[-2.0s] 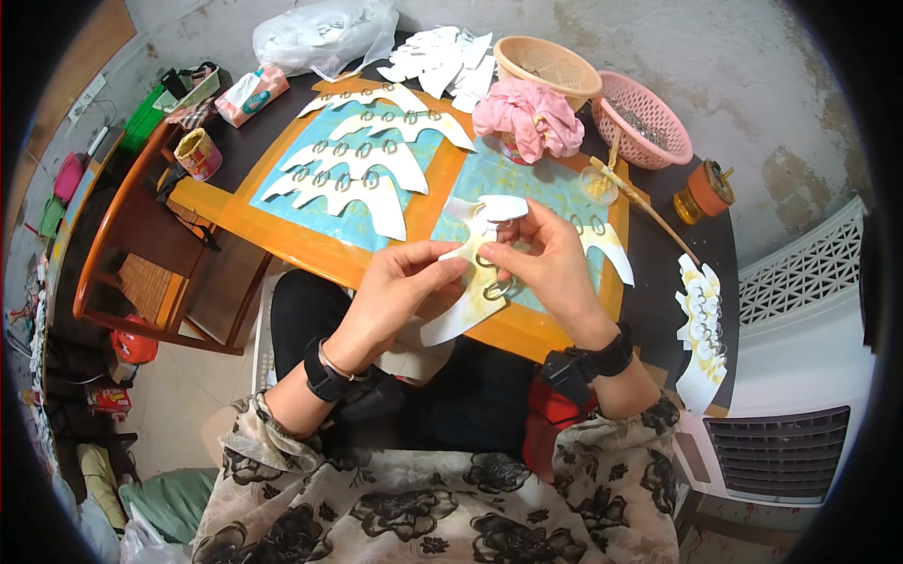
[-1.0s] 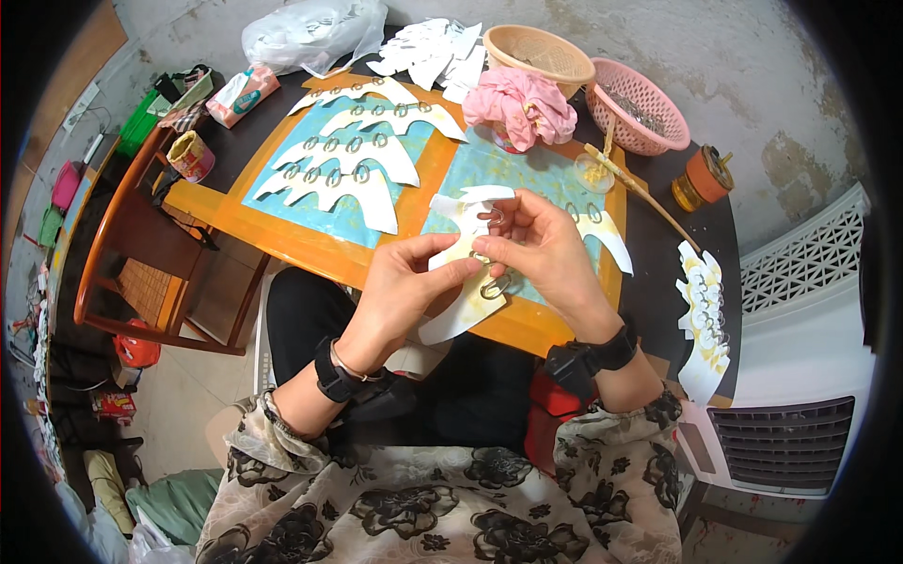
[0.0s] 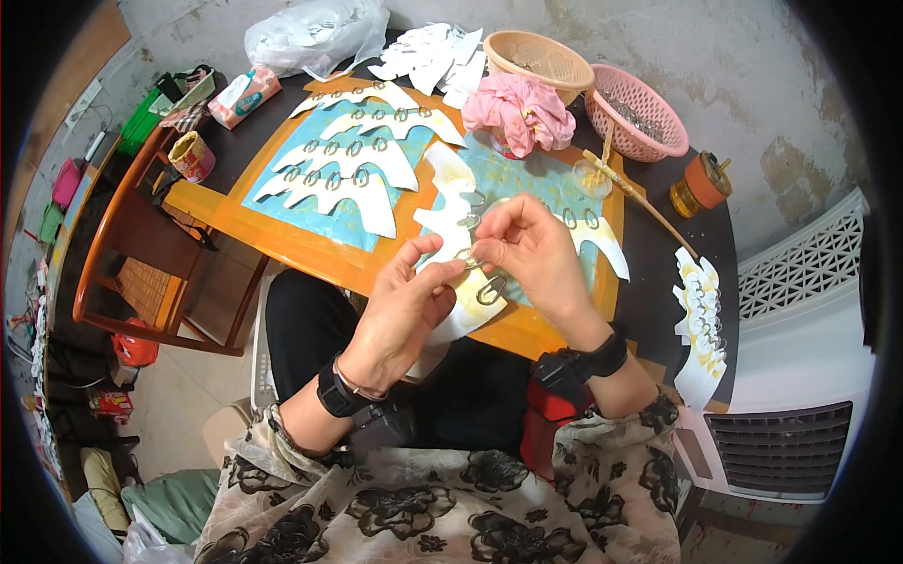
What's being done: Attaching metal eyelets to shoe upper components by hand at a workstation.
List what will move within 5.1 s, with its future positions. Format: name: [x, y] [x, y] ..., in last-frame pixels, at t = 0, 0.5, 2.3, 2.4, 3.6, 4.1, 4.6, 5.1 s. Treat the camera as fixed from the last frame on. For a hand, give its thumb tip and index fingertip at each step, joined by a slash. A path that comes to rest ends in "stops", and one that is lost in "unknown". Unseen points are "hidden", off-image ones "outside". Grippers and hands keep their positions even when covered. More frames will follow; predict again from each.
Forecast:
white shoe upper piece with metal eyelets: [454, 243] [447, 248] [476, 282] [476, 283] [475, 297] stops
left hand: [455, 265]/[448, 241] [452, 263]/[440, 244] [471, 301]/[482, 262] [471, 301]/[482, 263] [474, 303]/[472, 296] stops
right hand: [473, 246]/[481, 230] [474, 262]/[481, 250] [496, 291]/[502, 285] [496, 292]/[502, 286] [505, 308]/[498, 296] [506, 303]/[497, 296] [509, 290]/[501, 287] [517, 301]/[504, 287]

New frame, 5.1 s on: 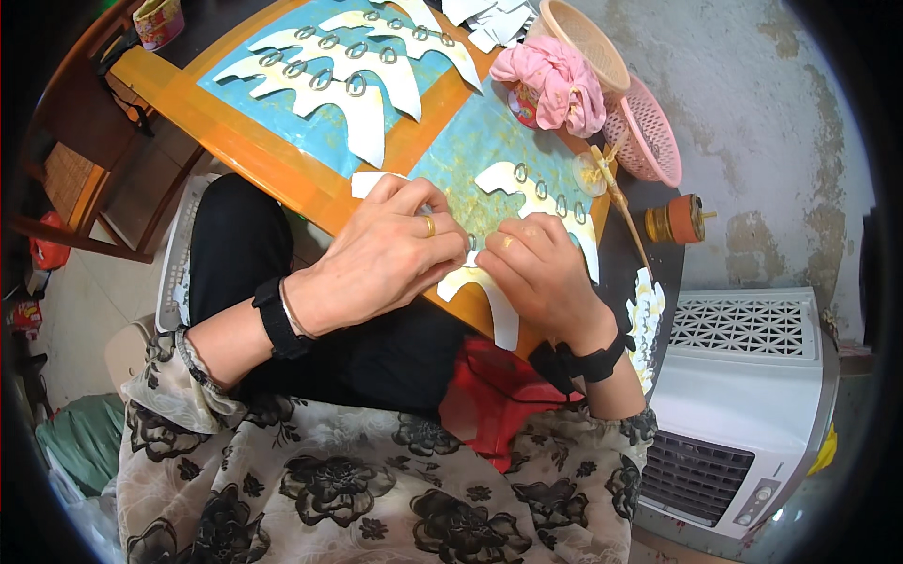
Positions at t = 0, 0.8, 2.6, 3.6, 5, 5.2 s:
left hand: [450, 267]/[453, 257] [426, 282]/[455, 267] [428, 260]/[443, 242] [433, 241]/[417, 230] [406, 276]/[441, 267] [407, 282]/[444, 270]
right hand: [494, 275]/[484, 257] [490, 296]/[485, 268] [477, 295]/[462, 267] [468, 303]/[467, 267] [480, 295]/[470, 272] [481, 297]/[474, 272]

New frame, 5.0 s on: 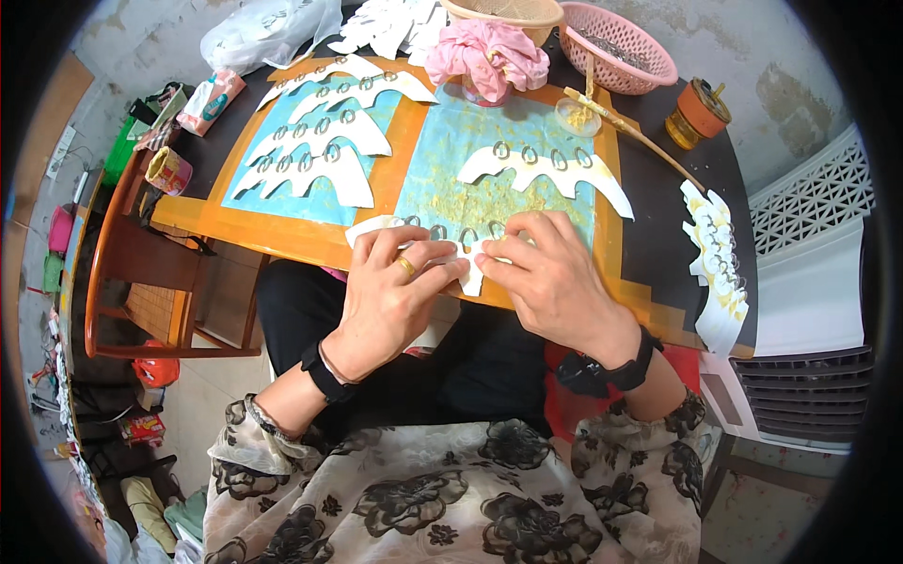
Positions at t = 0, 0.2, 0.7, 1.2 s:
left hand: [438, 286]/[460, 267] [441, 292]/[464, 268] [454, 305]/[470, 266] [468, 306]/[472, 258]

